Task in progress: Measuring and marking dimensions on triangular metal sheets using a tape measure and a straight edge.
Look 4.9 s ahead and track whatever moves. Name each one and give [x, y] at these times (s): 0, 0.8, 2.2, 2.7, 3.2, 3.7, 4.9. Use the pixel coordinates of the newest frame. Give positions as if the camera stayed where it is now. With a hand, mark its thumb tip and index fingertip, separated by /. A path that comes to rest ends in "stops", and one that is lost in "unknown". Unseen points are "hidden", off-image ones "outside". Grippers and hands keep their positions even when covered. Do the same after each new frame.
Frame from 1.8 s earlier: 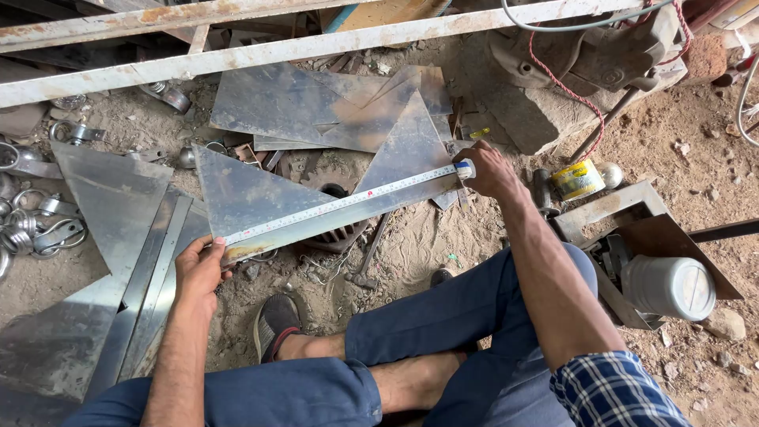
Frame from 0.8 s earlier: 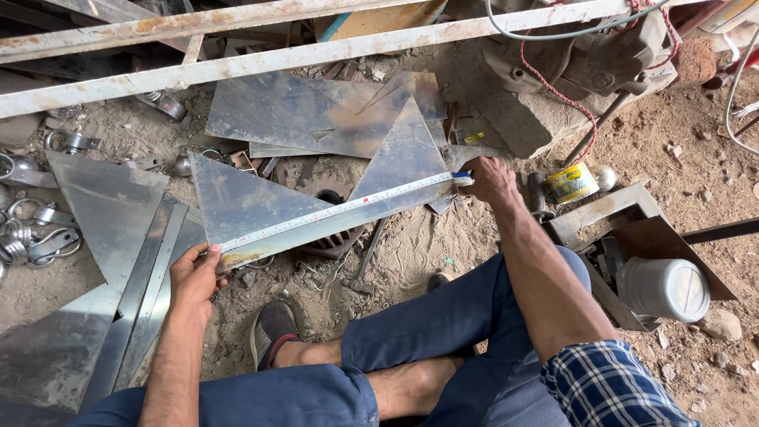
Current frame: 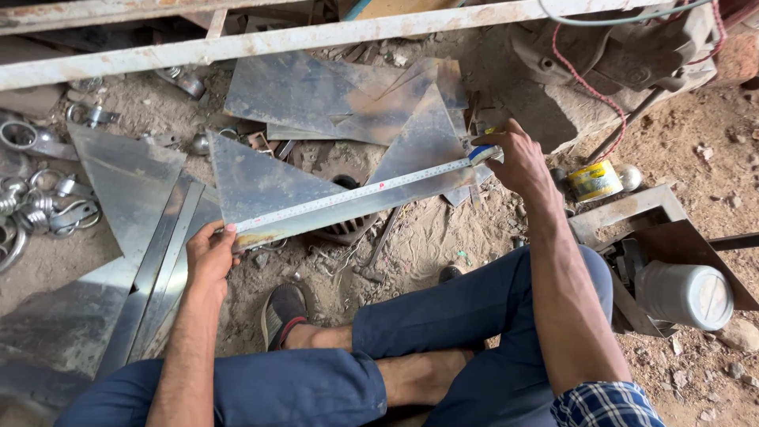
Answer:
V-notched metal sheet: [353, 206] [350, 207] [353, 193] [356, 207] [342, 193] [367, 189] [354, 195]
blue and white tape measure: [484, 154] [410, 176] [226, 206] [228, 216] [210, 210] [235, 202] [225, 209]
left hand: [233, 228]/[232, 224] [233, 226]/[232, 222] [226, 193]/[234, 204] [221, 194]/[228, 205] [191, 197]/[207, 198] [205, 190]/[214, 198] [179, 202]/[215, 198]
right hand: [485, 166]/[475, 142] [446, 169]/[445, 162] [449, 179]/[428, 149] [478, 201]/[480, 155] [489, 206]/[502, 170] [456, 185]/[496, 116] [231, 223]/[235, 195]

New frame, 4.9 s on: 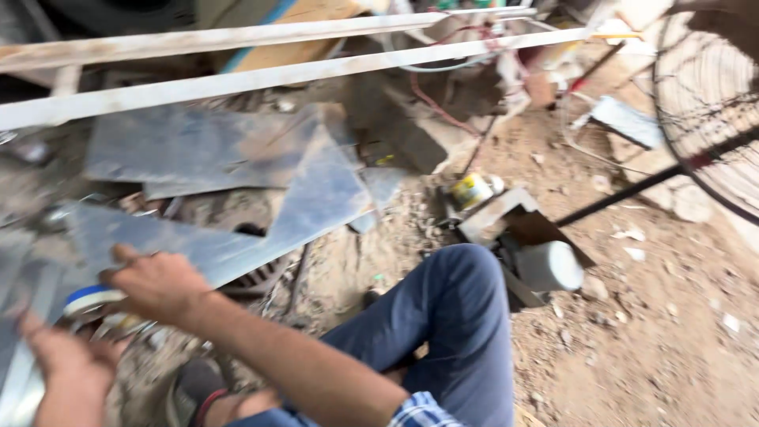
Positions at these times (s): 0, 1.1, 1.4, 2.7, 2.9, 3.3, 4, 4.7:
V-notched metal sheet: [251, 251] [243, 264] [253, 258] [237, 270] [237, 270] [237, 270] [237, 270] [247, 269]
blue and white tape measure: [93, 301] [247, 233] [330, 228] [254, 257] [267, 271] [283, 289] [276, 288] [343, 293]
left hand: [21, 308]/[76, 291] [133, 319]/[84, 283] [149, 320]/[177, 284] [193, 319]/[168, 310] [191, 317]/[167, 308] [191, 314]/[170, 311] [186, 314]/[169, 307] [151, 325]/[61, 337]
right hand: [104, 316]/[104, 281] [261, 242]/[258, 233] [331, 240]/[336, 236] [262, 269]/[278, 262] [268, 285]/[289, 277] [284, 303]/[302, 287] [284, 295]/[290, 273] [344, 288]/[344, 275]

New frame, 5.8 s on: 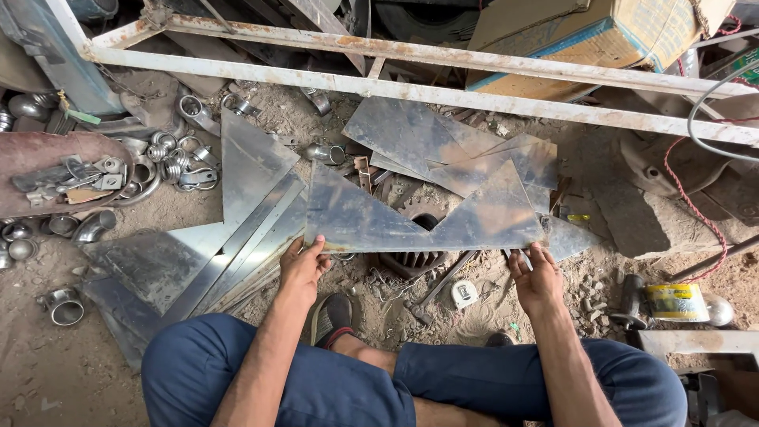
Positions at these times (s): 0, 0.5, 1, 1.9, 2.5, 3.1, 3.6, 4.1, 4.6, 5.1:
V-notched metal sheet: [423, 238] [428, 245] [429, 246] [487, 176] [472, 178] stops
blue and white tape measure: [464, 293] [464, 293] [464, 293] [464, 293] [464, 293] [464, 293] [468, 254] [463, 276] [443, 249] [455, 257]
left hand: [323, 239]/[319, 236] [327, 237]/[325, 235] [324, 243]/[319, 237] [303, 223]/[306, 217] [317, 230]/[315, 225] [325, 239]/[323, 235] [332, 240]/[333, 234] [352, 293]/[353, 297] [337, 282]/[339, 272] [340, 288]/[345, 274]
right hand: [537, 246]/[530, 245] [539, 260]/[530, 260] [551, 259]/[540, 254] [579, 222]/[570, 216] [607, 224]/[601, 238] [466, 307]/[446, 280] [447, 264]/[466, 250] [451, 281]/[461, 260] [443, 258]/[457, 236] [460, 273]/[472, 244]

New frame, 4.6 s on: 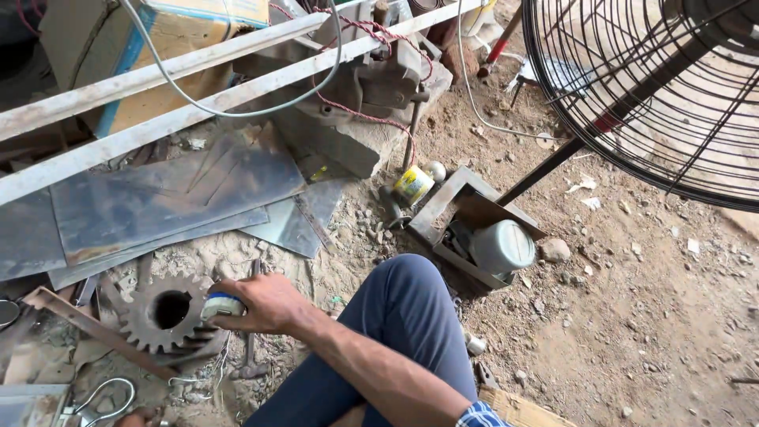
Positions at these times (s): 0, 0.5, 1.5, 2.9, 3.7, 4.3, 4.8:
blue and white tape measure: [223, 307] [244, 301] [254, 291] [264, 277] stops
small shiny metal clamp: hidden hidden hidden [91, 392] [167, 345] [159, 355] [177, 353]
left hand: [174, 418]/[168, 406] [175, 426]/[167, 409] [174, 418]/[186, 393] [102, 387]/[77, 381] [167, 358]/[162, 359] [164, 366]/[169, 367] [173, 369]/[176, 367]
right hand: [214, 327]/[216, 292] [247, 320]/[236, 286] [232, 314]/[233, 283] [236, 301]/[250, 274] [237, 304]/[248, 279] stops

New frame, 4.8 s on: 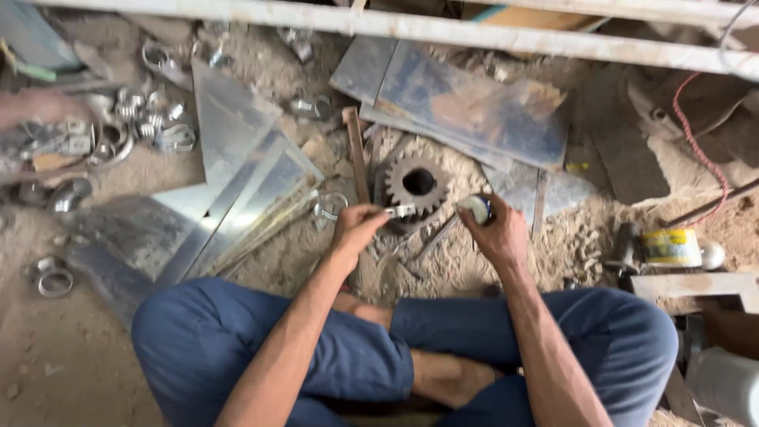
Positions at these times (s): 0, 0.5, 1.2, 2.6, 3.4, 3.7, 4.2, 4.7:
blue and white tape measure: [476, 210] [460, 208] [435, 217] [443, 217] stops
small shiny metal clamp: [400, 212] [396, 198] [410, 203] stops
left hand: [391, 220]/[392, 220] [380, 198]/[384, 203] [410, 212]/[411, 196] [408, 209]/[411, 197] [420, 217]/[421, 200] [421, 221]/[421, 199] [418, 214]/[419, 197] [416, 212]/[414, 191]
right hand: [462, 218]/[478, 205] [453, 216]/[465, 198] [436, 229]/[445, 201] [437, 231]/[449, 208] [433, 235]/[446, 219] stops

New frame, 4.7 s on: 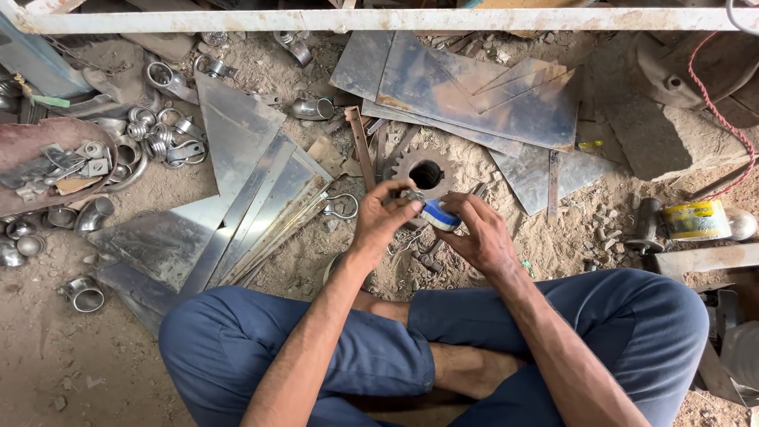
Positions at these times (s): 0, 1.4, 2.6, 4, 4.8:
blue and white tape measure: [440, 215] [446, 216] [439, 209] [460, 207] [454, 212]
small shiny metal clamp: [410, 199] [423, 205] [415, 195] [429, 200] [430, 199]
left hand: [414, 207]/[410, 186] [426, 219]/[417, 185] [419, 218]/[413, 183] [416, 209]/[422, 188] [420, 202]/[429, 189]
right hand: [436, 233]/[448, 209] [437, 229]/[450, 210] [435, 229]/[441, 197] [450, 221]/[449, 185] [434, 221]/[441, 184]

